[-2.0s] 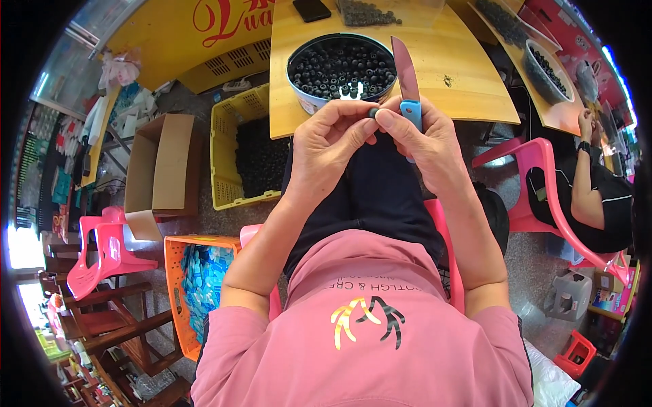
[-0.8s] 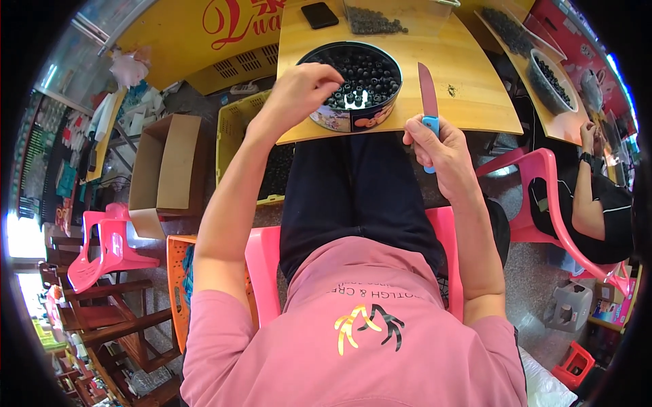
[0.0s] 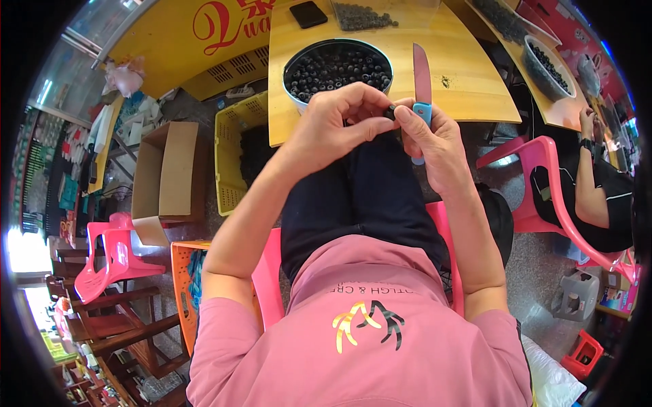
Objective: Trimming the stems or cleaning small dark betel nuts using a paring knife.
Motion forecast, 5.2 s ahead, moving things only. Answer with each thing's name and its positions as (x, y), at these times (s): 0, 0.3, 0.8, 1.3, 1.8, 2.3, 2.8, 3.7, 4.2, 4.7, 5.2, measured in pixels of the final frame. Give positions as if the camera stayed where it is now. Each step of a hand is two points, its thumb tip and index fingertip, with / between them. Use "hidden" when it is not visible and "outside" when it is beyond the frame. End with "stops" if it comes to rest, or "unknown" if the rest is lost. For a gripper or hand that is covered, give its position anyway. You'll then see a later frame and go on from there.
blue-handled paring knife: (423, 101) (414, 103) (419, 104) (418, 106) (419, 106) (420, 108) (420, 117) (399, 126) (400, 124) (401, 122) (394, 126)
small dark betel nut: (390, 113) (384, 126) (392, 130) (390, 135) (389, 132) (387, 129) (371, 119) (368, 121) (370, 122) (370, 121) (366, 117)
left hand: (388, 122)/(384, 106) (389, 137)/(384, 119) (389, 136)/(389, 125) (382, 139)/(388, 128) (380, 135)/(386, 125) (380, 136)/(384, 126) (364, 125)/(368, 116) (361, 126)/(366, 117) (363, 128)/(367, 119) (363, 128)/(367, 119) (360, 122)/(364, 114)
right hand: (403, 110)/(395, 110) (392, 118)/(386, 115) (397, 118)/(391, 115) (400, 121)/(390, 118) (400, 121)/(390, 118) (399, 123)/(393, 122) (410, 122)/(392, 129) (390, 136)/(378, 145) (391, 134)/(378, 141) (391, 132)/(379, 139) (385, 139)/(375, 145)

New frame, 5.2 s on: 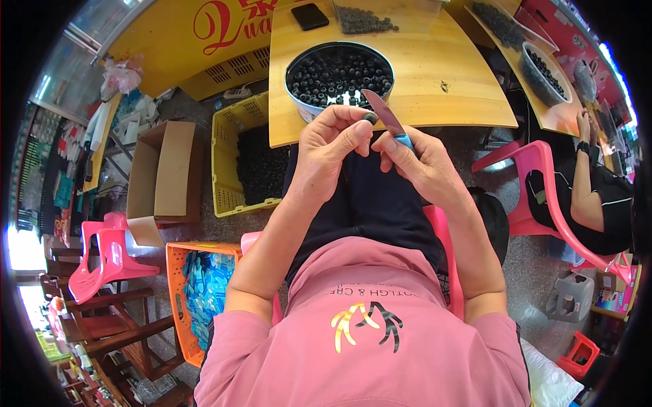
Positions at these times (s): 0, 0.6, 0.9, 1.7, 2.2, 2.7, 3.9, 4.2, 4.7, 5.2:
blue-handled paring knife: (396, 129) (394, 134) (406, 116) (389, 135) (393, 130) (388, 131) (403, 108) (408, 108) (391, 137) (401, 128)
small dark betel nut: (369, 119) (368, 121) (361, 125) (359, 120) (361, 121) (364, 123) (375, 132) (372, 130) (371, 130) (375, 139)
left hand: (363, 124)/(367, 116) (363, 127)/(364, 119) (356, 131)/(357, 120) (355, 126)/(355, 116) (357, 128)/(356, 117) (357, 128)/(359, 120) (372, 142)/(375, 125) (370, 140)/(372, 125) (368, 136)/(369, 126) (372, 149)/(376, 138)
right hand: (388, 142)/(377, 147) (383, 143)/(372, 154) (393, 125)/(379, 138) (380, 148)/(373, 151) (382, 141)/(375, 147) (379, 140)/(372, 147) (387, 121)/(380, 128) (393, 121)/(381, 128) (388, 146)/(389, 133) (394, 138)/(385, 140)

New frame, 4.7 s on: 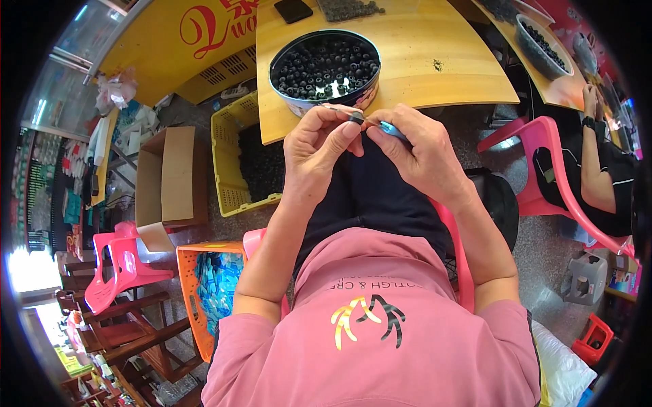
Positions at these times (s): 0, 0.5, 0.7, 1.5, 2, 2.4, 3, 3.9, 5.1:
blue-handled paring knife: (378, 123) (388, 113) (382, 124) (398, 107) (383, 104) (386, 105) (388, 121) (374, 133) (410, 107)
small dark betel nut: (356, 118) (360, 127) (359, 126) (365, 136) (363, 140) (366, 139) (366, 135) (359, 137) hidden
left hand: (353, 125)/(354, 114) (357, 138)/(360, 127) (352, 134)/(353, 123) (361, 144)/(363, 133) (359, 146)/(361, 134) (365, 143)/(366, 133) (362, 143)/(365, 129) (356, 146)/(357, 133) (229, 130)/(225, 122)
right hand: (375, 133)/(376, 120) (381, 125)/(374, 127) (380, 136)/(372, 138) (383, 128)/(380, 133) (370, 119)/(362, 126) (371, 123)/(362, 118) (383, 132)/(364, 122) (375, 143)/(365, 147) (407, 113)/(393, 118)

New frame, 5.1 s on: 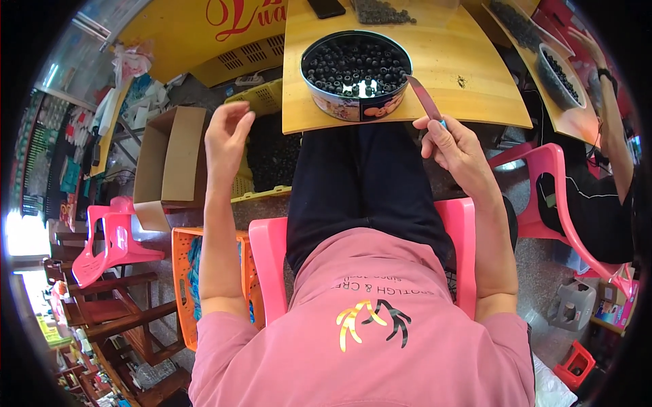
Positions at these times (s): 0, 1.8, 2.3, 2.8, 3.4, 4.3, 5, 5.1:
blue-handled paring knife: (436, 118) (438, 109) (434, 107) (435, 109) (407, 130) (426, 116) (401, 135) (402, 135)
small dark betel nut: hidden (410, 123) (402, 121) (402, 123) (392, 123) (370, 137) (384, 132) (383, 134)
left hand: (251, 113)/(247, 105) (407, 129)/(407, 111) (395, 129)/(396, 113) (400, 131)/(404, 116) (389, 129)/(389, 123) (368, 143)/(369, 131) (379, 141)/(380, 129) (380, 145)/(381, 133)
right hand: (433, 123)/(418, 126) (422, 117)/(410, 111) (414, 120)/(404, 118) (420, 118)/(410, 117) (405, 144)/(400, 138) (415, 125)/(406, 132) (400, 149)/(394, 140) (403, 142)/(398, 135)

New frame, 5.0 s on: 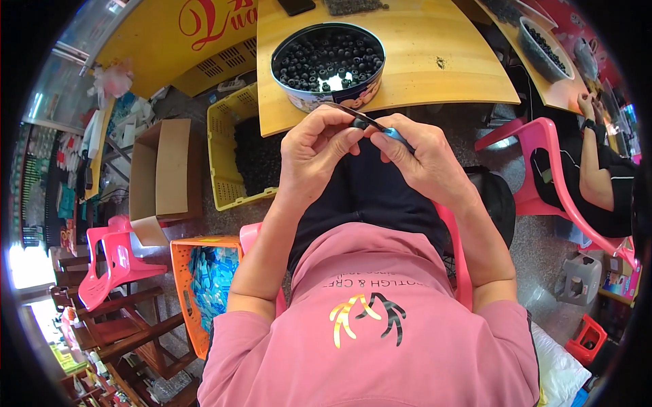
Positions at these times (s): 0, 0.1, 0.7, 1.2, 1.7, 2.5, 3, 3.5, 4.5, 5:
blue-handled paring knife: (378, 125) (379, 125) (397, 109) (398, 109) (395, 111) (389, 112) (388, 113) (387, 109) stops
small dark betel nut: (360, 124) (358, 126) (373, 137) (368, 134) (368, 131) (365, 128) (364, 127) stops
left hand: (355, 133)/(355, 121) (356, 138)/(356, 125) (369, 149)/(368, 130) (366, 144)/(363, 126) (365, 139)/(364, 124) stops
right hand: (377, 139)/(371, 131) (380, 132)/(376, 125) (381, 124)/(376, 128) (382, 123)/(378, 131) (380, 126)/(375, 131) (377, 125)/(372, 128) (377, 124)/(371, 124) (375, 123)/(372, 128) stops

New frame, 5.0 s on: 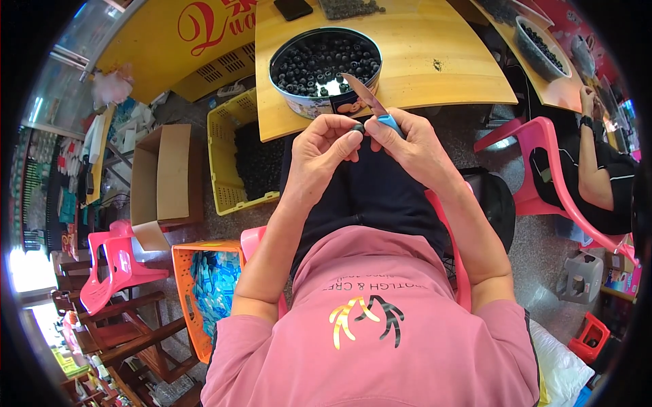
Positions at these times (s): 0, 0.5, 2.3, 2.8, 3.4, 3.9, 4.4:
small dark betel nut: (359, 128) (359, 129) (360, 136) (353, 127) (355, 127) (336, 123) hidden
right hand: (370, 123)/(374, 138) (370, 123)/(372, 137) (371, 130)/(369, 140) (374, 125)/(372, 138) (365, 124)/(363, 131) (358, 120)/(350, 128) unknown

